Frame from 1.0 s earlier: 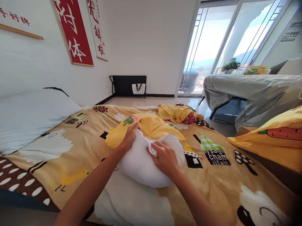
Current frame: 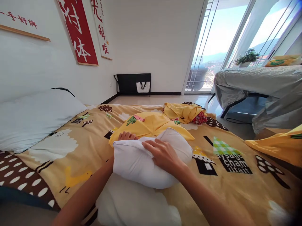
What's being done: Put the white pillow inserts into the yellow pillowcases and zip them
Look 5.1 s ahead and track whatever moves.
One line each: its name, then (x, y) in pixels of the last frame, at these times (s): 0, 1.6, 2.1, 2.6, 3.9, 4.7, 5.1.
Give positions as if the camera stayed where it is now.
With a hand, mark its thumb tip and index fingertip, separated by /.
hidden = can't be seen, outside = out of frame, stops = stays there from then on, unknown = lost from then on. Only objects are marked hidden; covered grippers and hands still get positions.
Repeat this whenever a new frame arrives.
white pillow insert: (151, 161) (162, 162) (158, 150) (168, 169) (173, 188) (169, 178) (175, 182)
yellow carrot-print pillowcase: (149, 127) hidden hidden (151, 130) (156, 138) stops
right hand: (156, 152)/(142, 146) (168, 150)/(146, 143) (162, 128)/(146, 122) (183, 153)/(165, 142) (181, 174)/(158, 163) (164, 158)/(159, 160) (176, 161)/(162, 154)

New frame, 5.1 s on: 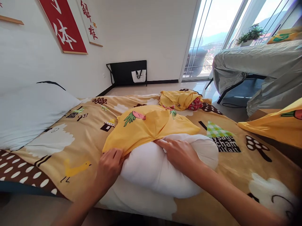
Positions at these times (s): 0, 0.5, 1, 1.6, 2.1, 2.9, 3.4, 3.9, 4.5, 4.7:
white pillow insert: (168, 164) (181, 157) (183, 157) (176, 159) (172, 157) (186, 155) (196, 155) (191, 164) (179, 160) (184, 166)
yellow carrot-print pillowcase: (151, 126) (154, 115) (159, 116) (157, 119) (153, 123) (153, 115) (164, 106) (160, 117) (149, 127) (150, 128)
left hand: (124, 153)/(123, 152) (149, 127)/(149, 126) (163, 136)/(161, 132) (152, 137)/(156, 146) (127, 141)/(129, 140) (145, 136)/(150, 137) (192, 131)/(190, 133) (192, 137)/(189, 144) (146, 145)/(149, 145) (147, 147)/(151, 145)
right hand: (169, 146)/(156, 141) (191, 142)/(182, 133) (189, 139)/(183, 134) (163, 156)/(160, 139) (167, 148)/(165, 134) (188, 138)/(187, 125) (205, 140)/(203, 131) (197, 143)/(195, 137) (161, 160)/(155, 148) (174, 165)/(176, 146)

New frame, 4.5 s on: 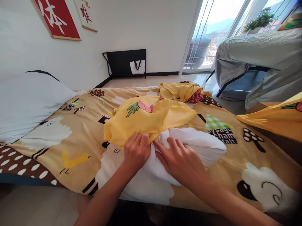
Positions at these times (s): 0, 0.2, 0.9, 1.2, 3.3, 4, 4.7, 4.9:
white pillow insert: (179, 153) (184, 158) (188, 159) (187, 162) (143, 139) (150, 159) (148, 145) (148, 143)
yellow carrot-print pillowcase: (149, 119) (149, 121) (149, 125) (146, 123) (153, 97) (154, 107) (152, 100) (151, 98)
left hand: (146, 138)/(149, 138) (147, 140)/(151, 138) (154, 143)/(156, 147) (148, 143)/(152, 145) (107, 144)/(112, 142) (138, 138)/(140, 130) (124, 126)/(125, 129) (125, 128)/(124, 130)
right hand: (161, 153)/(155, 141) (174, 157)/(176, 139) (170, 167)/(168, 149) (184, 172)/(186, 151) (115, 135)/(125, 131) (146, 178)/(135, 159) (144, 137)/(143, 138) (143, 129)/(143, 133)

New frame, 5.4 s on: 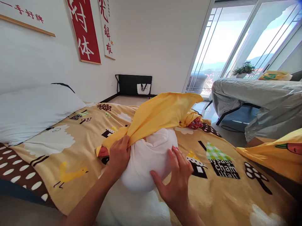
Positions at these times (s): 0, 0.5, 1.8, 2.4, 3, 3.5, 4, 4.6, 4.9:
white pillow insert: (147, 158) (143, 150) (160, 148) (157, 137) (160, 135) (147, 137) (145, 144) (136, 129) (146, 130)
yellow carrot-print pillowcase: (153, 118) (139, 120) (145, 127) (140, 126) (137, 128) (127, 126) (126, 129) (165, 159) (164, 160)
left hand: (127, 144)/(130, 143) (127, 143)/(130, 142) (140, 158)/(138, 159) (134, 156)/(135, 161) (143, 162)/(147, 169) (130, 151)/(129, 159) (119, 154)/(120, 159) (112, 117)/(110, 118) (112, 121)/(113, 121)
right hand: (153, 167)/(165, 150) (135, 137)/(137, 133) (148, 169)/(144, 162) (137, 157)/(135, 152) (142, 147)/(140, 148) (163, 130)/(164, 124) unknown

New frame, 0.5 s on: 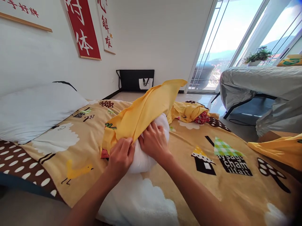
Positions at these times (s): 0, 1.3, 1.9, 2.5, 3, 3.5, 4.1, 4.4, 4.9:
white pillow insert: (147, 148) (164, 146) (161, 134) (164, 131) (150, 134) (149, 142) (139, 126) (149, 126) (159, 136)
yellow carrot-print pillowcase: (142, 117) (148, 123) (143, 123) (140, 125) (129, 124) (129, 126) (170, 157) (169, 157) (166, 165)
left hand: (130, 141)/(133, 140) (144, 156)/(142, 157) (138, 154)/(138, 160) (147, 160)/(152, 168) (133, 150)/(132, 157) (122, 152)/(123, 157) (113, 114)/(112, 115) (114, 118)/(115, 118) (119, 141)/(118, 142)
right hand: (138, 134)/(141, 130) (153, 167)/(148, 160) (141, 155)/(138, 150) (146, 144)/(143, 146) (168, 126)/(168, 119) unknown

